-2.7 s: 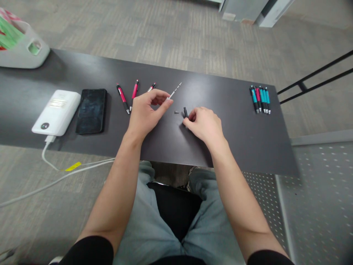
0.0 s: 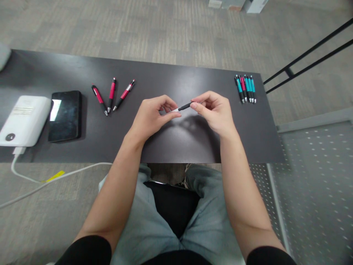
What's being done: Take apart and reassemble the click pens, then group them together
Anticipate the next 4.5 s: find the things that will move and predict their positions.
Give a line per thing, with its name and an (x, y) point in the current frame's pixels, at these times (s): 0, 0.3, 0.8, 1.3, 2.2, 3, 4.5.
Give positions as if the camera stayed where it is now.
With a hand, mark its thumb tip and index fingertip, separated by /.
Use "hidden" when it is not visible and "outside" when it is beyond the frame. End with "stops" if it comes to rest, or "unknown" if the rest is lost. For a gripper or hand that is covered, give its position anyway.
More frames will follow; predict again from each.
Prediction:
white click pen: (173, 111) (173, 111) (173, 110) (174, 109) (176, 107) (176, 107) (187, 110)
black pen grip section: (185, 107) (185, 107) (184, 108) (184, 107) (187, 106) (187, 105) (196, 96)
left hand: (183, 114)/(179, 110) (183, 113)/(178, 112) (182, 113)/(177, 112) (183, 114)/(178, 108) (180, 110)/(179, 106) (182, 110)/(180, 106) (191, 116)/(191, 115)
right hand: (190, 107)/(193, 103) (188, 106)/(197, 109) (188, 107)/(196, 114) (187, 107)/(193, 114) (190, 104)/(196, 114) (188, 105)/(194, 115) (189, 107)/(195, 103)

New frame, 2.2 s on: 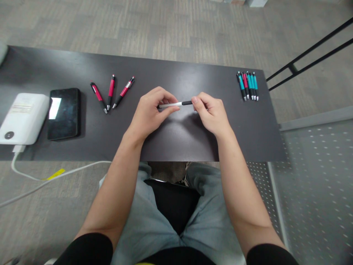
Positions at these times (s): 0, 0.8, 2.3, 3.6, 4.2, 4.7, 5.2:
white click pen: (176, 105) (177, 104) (188, 108) (174, 96) (178, 96) (199, 89) (187, 97)
black pen grip section: (188, 103) (187, 103) (197, 93) (172, 79) (175, 83) (190, 77) (178, 92)
left hand: (181, 107)/(180, 104) (182, 108)/(180, 103) (192, 113)/(192, 113) (182, 94)/(177, 99) (187, 99)/(180, 103) (164, 105)/(161, 97) (158, 85)/(163, 88)
right hand: (191, 102)/(197, 112) (189, 102)/(195, 113) (189, 105)/(196, 101) (177, 127)/(174, 99) (177, 131)/(180, 94) (198, 95)/(198, 92) (187, 105)/(189, 102)

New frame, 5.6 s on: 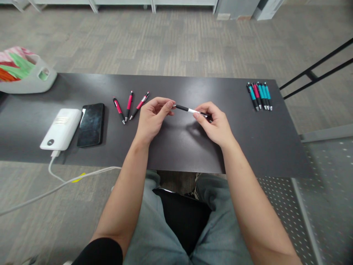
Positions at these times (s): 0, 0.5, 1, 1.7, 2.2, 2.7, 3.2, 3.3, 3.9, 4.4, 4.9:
white click pen: (192, 111) (194, 113) (193, 116) (194, 114) (194, 116) (194, 116) (199, 115) (202, 111) (232, 102) (249, 93) (249, 92)
black pen grip section: (182, 107) (184, 111) (185, 113) (186, 111) (186, 114) (186, 114) (189, 114) (187, 113) (229, 117) (237, 113) (244, 109)
silver pen tip cone: (174, 105) hidden hidden (178, 109) hidden hidden hidden hidden (229, 125) hidden hidden
left hand: (175, 102)/(175, 104) (180, 112)/(178, 105) (182, 114)/(178, 105) (182, 111)/(180, 108) (182, 111)/(181, 116) (182, 111)/(179, 119) (183, 115)/(182, 118) (184, 116)/(183, 118) (193, 130)/(191, 114) (188, 124)/(184, 127) (188, 123)/(184, 126)
right hand: (191, 119)/(195, 114) (191, 118)/(193, 117) (190, 118)/(192, 122) (190, 117)/(192, 120) (191, 118)/(192, 121) (190, 119)/(192, 120) (197, 118)/(200, 115) (204, 113)/(210, 106) (225, 103)/(229, 97) (247, 89)/(253, 86) (244, 94)/(252, 92)

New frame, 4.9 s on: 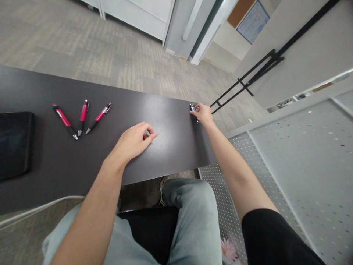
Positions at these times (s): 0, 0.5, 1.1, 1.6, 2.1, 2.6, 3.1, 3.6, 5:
red click pen: (99, 118) (99, 118) (102, 114) (160, 124) (171, 122) (165, 120) (154, 125) (155, 130) (157, 128)
black pen grip section: (92, 126) (92, 126) (126, 127) (150, 128) (163, 125) (158, 119) (147, 119) (151, 123) (150, 124)
silver pen tip cone: (88, 132) (88, 132) hidden hidden hidden (150, 120) (141, 113) hidden hidden
left hand: (157, 134)/(153, 137) (151, 130)/(149, 132) (102, 124)/(94, 127) (155, 131)/(151, 130) (167, 128)/(163, 126) (162, 122)/(160, 119) (149, 111)/(150, 111) (151, 115)/(153, 115) (149, 115)/(145, 123)
right hand: (191, 112)/(195, 111) (194, 108)/(193, 110) (159, 129)/(160, 131) (167, 119)/(168, 117) (180, 116)/(185, 118) (173, 118)/(173, 116) (158, 129)/(156, 131) (155, 129)/(153, 138) (153, 130)/(155, 130)

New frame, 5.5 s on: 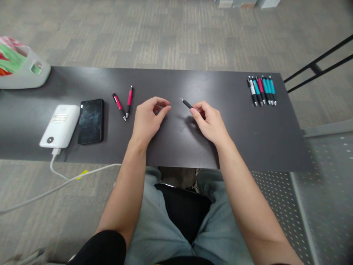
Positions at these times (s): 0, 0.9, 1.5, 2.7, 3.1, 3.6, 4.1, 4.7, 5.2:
red click pen: (195, 110) (189, 114) (189, 112) (191, 106) (193, 109) (191, 107) (193, 109) (210, 106) (216, 104)
black pen grip section: (187, 104) (179, 101) (185, 97) (181, 95) (183, 99) (183, 100) (180, 99) (170, 94) (177, 110)
small metal pen spring: hidden hidden hidden hidden hidden hidden hidden (181, 98) (190, 94)
left hand: (172, 107)/(171, 105) (181, 107)/(182, 100) (182, 96)/(189, 91) (189, 96)/(181, 98) (191, 103)/(180, 102) (188, 101)/(181, 100) (185, 99)/(178, 98) (172, 94)/(166, 93) (184, 113)/(178, 111)
right hand: (189, 113)/(192, 113) (187, 106)/(183, 120) (186, 108)/(184, 120) (183, 109)/(184, 105) (186, 113)/(188, 108) (187, 109)/(186, 114) (186, 109)/(187, 111) (205, 104)/(201, 106) (211, 103)/(207, 105)

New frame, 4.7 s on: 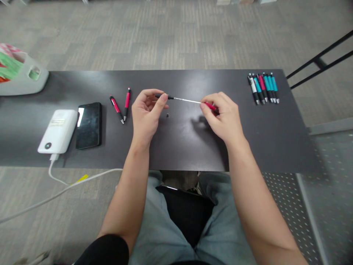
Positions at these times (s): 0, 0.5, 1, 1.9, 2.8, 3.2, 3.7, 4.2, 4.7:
red click pen: (208, 106) (215, 104) (213, 105) (214, 107) (218, 103) (215, 103) (214, 104) stops
black pen grip section: (165, 96) (174, 112) (175, 113) (174, 116) stops
small metal pen spring: (179, 99) (188, 95) (184, 96) (185, 98) (178, 107) (178, 110) (177, 114) (177, 114) hidden
left hand: (168, 95)/(163, 94) (182, 114)/(177, 112) (177, 114)/(173, 118) (177, 121)/(177, 107) (177, 109)/(176, 110) (182, 115)/(180, 115) (182, 116)/(179, 111) (169, 114)/(170, 109) (175, 122)/(178, 104)
right hand: (203, 105)/(199, 107) (210, 103)/(206, 106) (207, 104)/(204, 107) (207, 105)/(204, 108) (211, 100)/(209, 101) (207, 101)/(206, 103) (206, 102)/(204, 104) stops

